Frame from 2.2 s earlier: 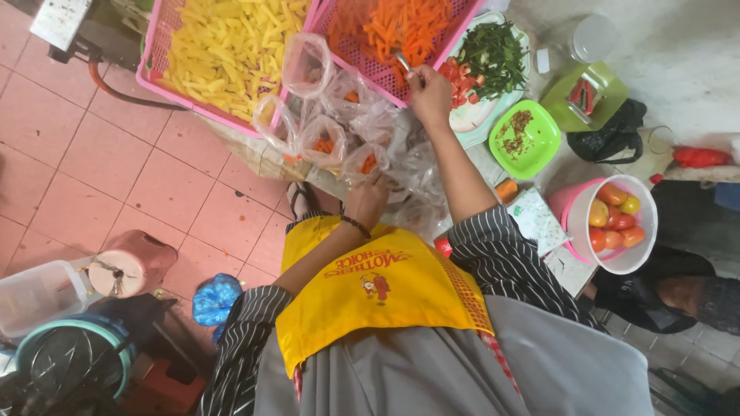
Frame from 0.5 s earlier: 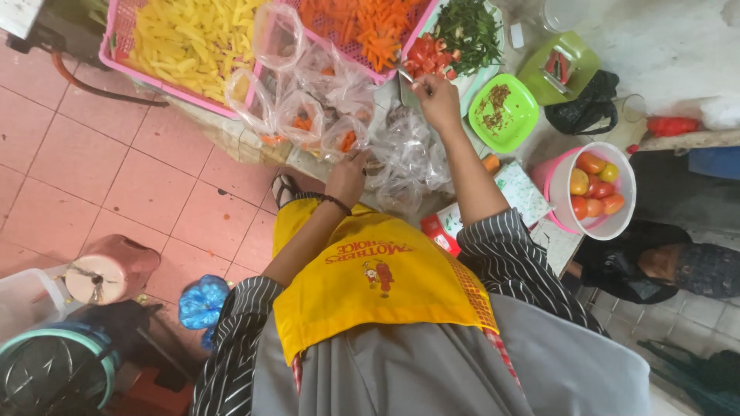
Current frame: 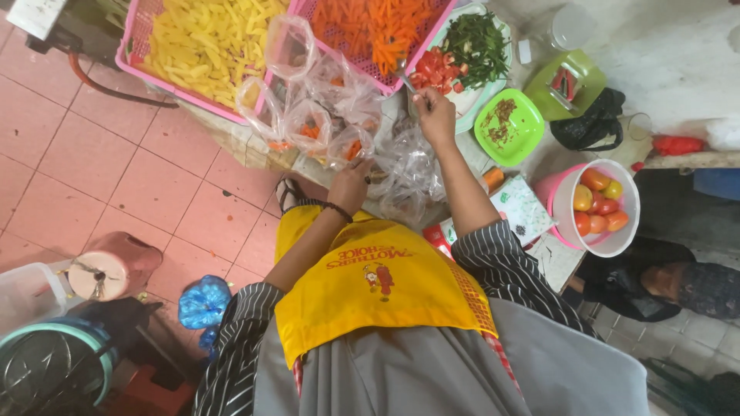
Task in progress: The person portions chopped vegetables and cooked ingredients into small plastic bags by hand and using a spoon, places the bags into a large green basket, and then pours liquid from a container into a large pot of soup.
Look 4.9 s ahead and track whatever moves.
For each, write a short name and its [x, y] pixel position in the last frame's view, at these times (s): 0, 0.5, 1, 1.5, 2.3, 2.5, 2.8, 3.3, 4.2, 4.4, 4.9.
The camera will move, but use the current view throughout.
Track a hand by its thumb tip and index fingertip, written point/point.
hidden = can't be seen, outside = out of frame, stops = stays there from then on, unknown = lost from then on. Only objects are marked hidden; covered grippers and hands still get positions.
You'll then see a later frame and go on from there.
metal serving spoon: [404, 76] [408, 75] [421, 139] [400, 182] [415, 111] [421, 58] [457, 80] [490, 101] [369, 50] [399, 45] [344, 41]
left hand: [364, 178]/[372, 162] [364, 178]/[374, 161] [362, 186]/[370, 165] [365, 190]/[377, 166] [362, 198]/[371, 186] [369, 172]/[374, 150] [388, 146]/[385, 148] [387, 136]/[381, 133] [392, 127]/[394, 116] [398, 143]/[388, 109] [388, 129]/[384, 124]
right hand: [417, 98]/[414, 100] [420, 95]/[415, 96] [453, 159]/[450, 157] [428, 193]/[433, 199] [453, 141]/[449, 134] [451, 102]/[437, 75] [480, 128]/[470, 106] [508, 148]/[501, 128] [392, 63]/[381, 60] [412, 53]/[417, 60] [353, 52]/[351, 54]

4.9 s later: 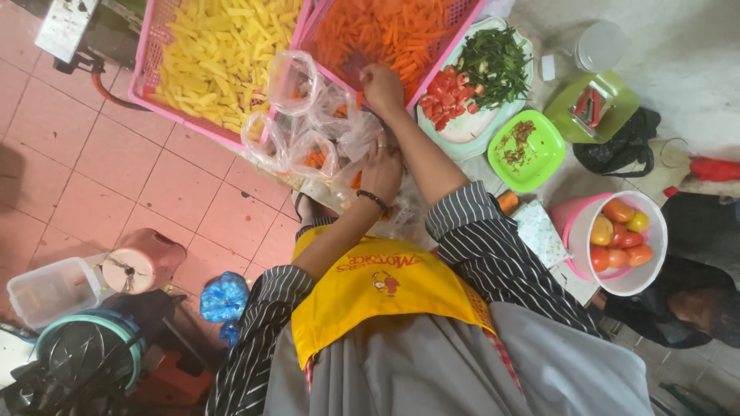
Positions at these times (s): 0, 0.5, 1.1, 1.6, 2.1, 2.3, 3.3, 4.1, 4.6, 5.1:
metal serving spoon: [356, 65] [404, 75] [450, 166] [445, 157] [492, 146] [470, 134] [454, 129] [462, 131] [474, 138] [500, 133]
left hand: [399, 159]/[395, 153] [402, 161]/[406, 162] [401, 156]/[412, 129] [392, 158]/[408, 132] [392, 157]/[409, 139] [393, 150]/[411, 127] [390, 156]/[405, 133] [385, 159]/[398, 135] [387, 153]/[395, 134] [397, 155]/[402, 146]
right hand: [365, 77]/[364, 77] [416, 97]/[413, 90] [475, 185]/[469, 181] [477, 176]/[471, 179] [514, 164]/[508, 163] [493, 159]/[488, 155] [470, 150]/[468, 146] [481, 156]/[478, 152] [485, 173]/[482, 164] [505, 171]/[503, 163]

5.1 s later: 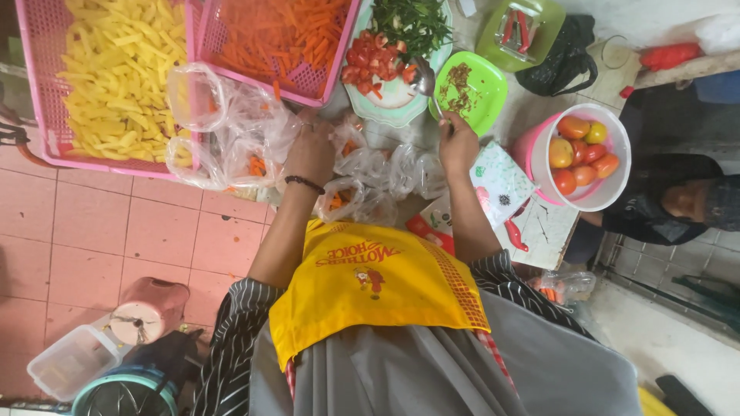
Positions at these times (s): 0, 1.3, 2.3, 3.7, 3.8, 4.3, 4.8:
metal serving spoon: [427, 88] [395, 107] [395, 95] [294, 52] [280, 52] [263, 37] [289, 53]
left hand: [329, 142]/[331, 131] [336, 166]/[337, 152] [340, 161]/[340, 155] [396, 181]/[399, 166] [391, 184]/[395, 166] [369, 173]/[376, 164] [355, 172]/[361, 166]
right hand: [444, 125]/[439, 118] [419, 134]/[415, 128] [413, 119]/[409, 115] [322, 59]/[328, 62] [300, 60]/[309, 61] [296, 53]/[294, 53] [305, 68]/[312, 69]

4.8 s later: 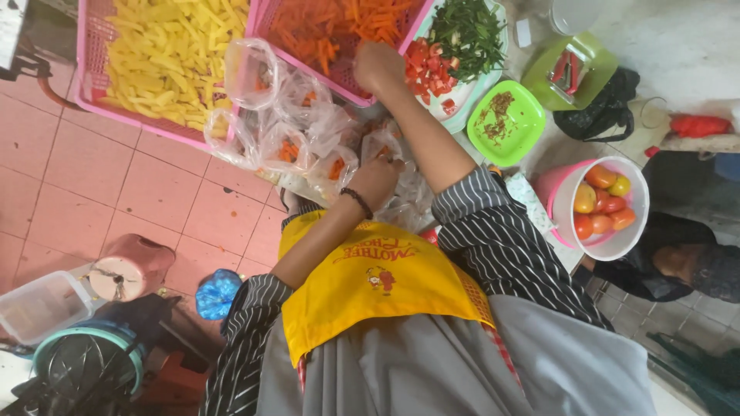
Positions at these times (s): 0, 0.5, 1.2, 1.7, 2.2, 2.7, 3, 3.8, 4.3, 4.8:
metal serving spoon: [349, 46] [348, 49] [405, 61] [437, 96] [439, 172] [429, 162] [432, 157] [326, 31] [333, 32] [319, 41]
small clear plastic bag: hidden hidden [406, 170] [400, 152] [408, 150] [400, 148] [400, 148] [387, 151] stops
left hand: [391, 177]/[397, 173] [367, 166]/[370, 161] [404, 150]/[411, 152] [397, 144]/[401, 144] [408, 148]/[419, 128] [401, 155]/[416, 135] [401, 160]/[417, 131] [400, 210]/[406, 197] [392, 219]/[410, 191] [400, 202]/[406, 192]
right hand: [361, 64]/[367, 66] [372, 70]/[369, 65] [425, 86]/[421, 83] [461, 127]/[458, 120] [458, 190]/[462, 186] [454, 180]/[460, 184] [463, 173]/[469, 179] [339, 46]/[337, 46] [360, 55]/[356, 50] [329, 53]/[329, 55]

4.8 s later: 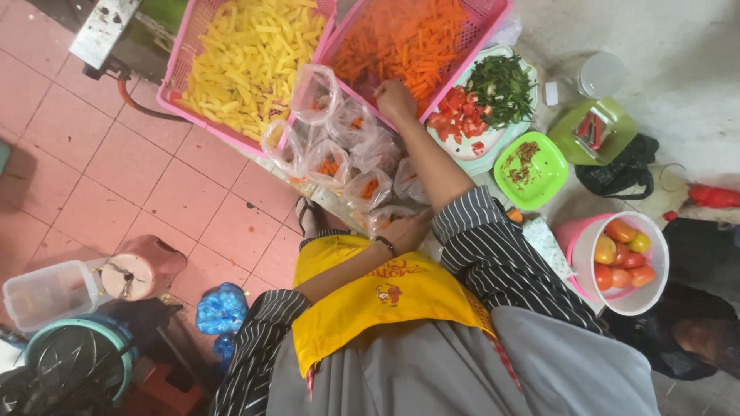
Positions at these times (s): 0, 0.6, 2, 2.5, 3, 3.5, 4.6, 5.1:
metal serving spoon: [370, 81] [405, 91] [455, 234] [485, 139] [401, 86] [399, 94] [471, 157] [477, 241]
left hand: [424, 230]/[431, 222] [430, 235]/[438, 214] [421, 227]/[437, 218] [469, 221]/[482, 210] [444, 216]/[443, 214] [442, 215]/[443, 221] [435, 210]/[453, 197] [453, 218]/[475, 209]
right hand: [377, 91]/[376, 94] [417, 113]/[413, 111] [478, 246]/[480, 257] [515, 174]/[511, 154] [409, 97]/[411, 103] [409, 113]/[408, 112] [485, 185]/[483, 183] [498, 264]/[491, 267]

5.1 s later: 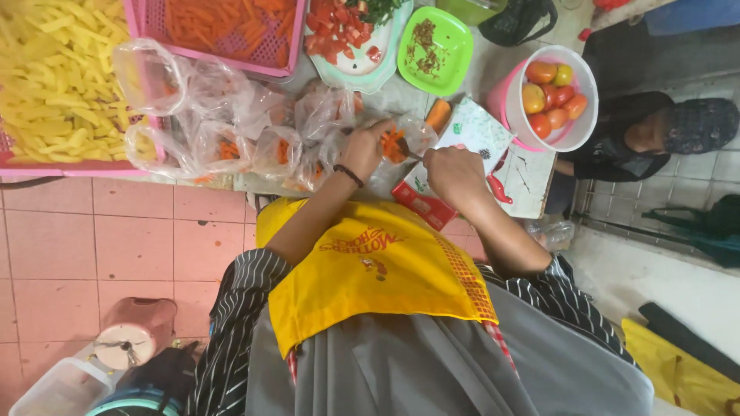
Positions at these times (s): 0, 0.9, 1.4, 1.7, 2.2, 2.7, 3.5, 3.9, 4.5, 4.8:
metal serving spoon: [408, 153] [296, 29] [233, 33] [243, 30] [284, 28] [283, 25] [281, 26] [287, 32] [443, 109] [447, 144]
left hand: [377, 142]/[395, 122] [423, 145]/[423, 135] [389, 125]/[381, 105] [386, 134]/[384, 120] [393, 140]/[397, 138] [394, 143]/[398, 149] [395, 140]/[393, 146] [392, 140]/[390, 144] [393, 134]/[404, 121] [407, 132]/[420, 111]
right hand: [436, 165]/[433, 171] [349, 42]/[338, 28] [249, 40]/[254, 46] [272, 49]/[271, 45] [309, 54]/[306, 53] [310, 53]/[306, 52] [312, 55]/[307, 56] [317, 60]/[310, 61] [476, 133]/[472, 132] [474, 155]/[471, 156]

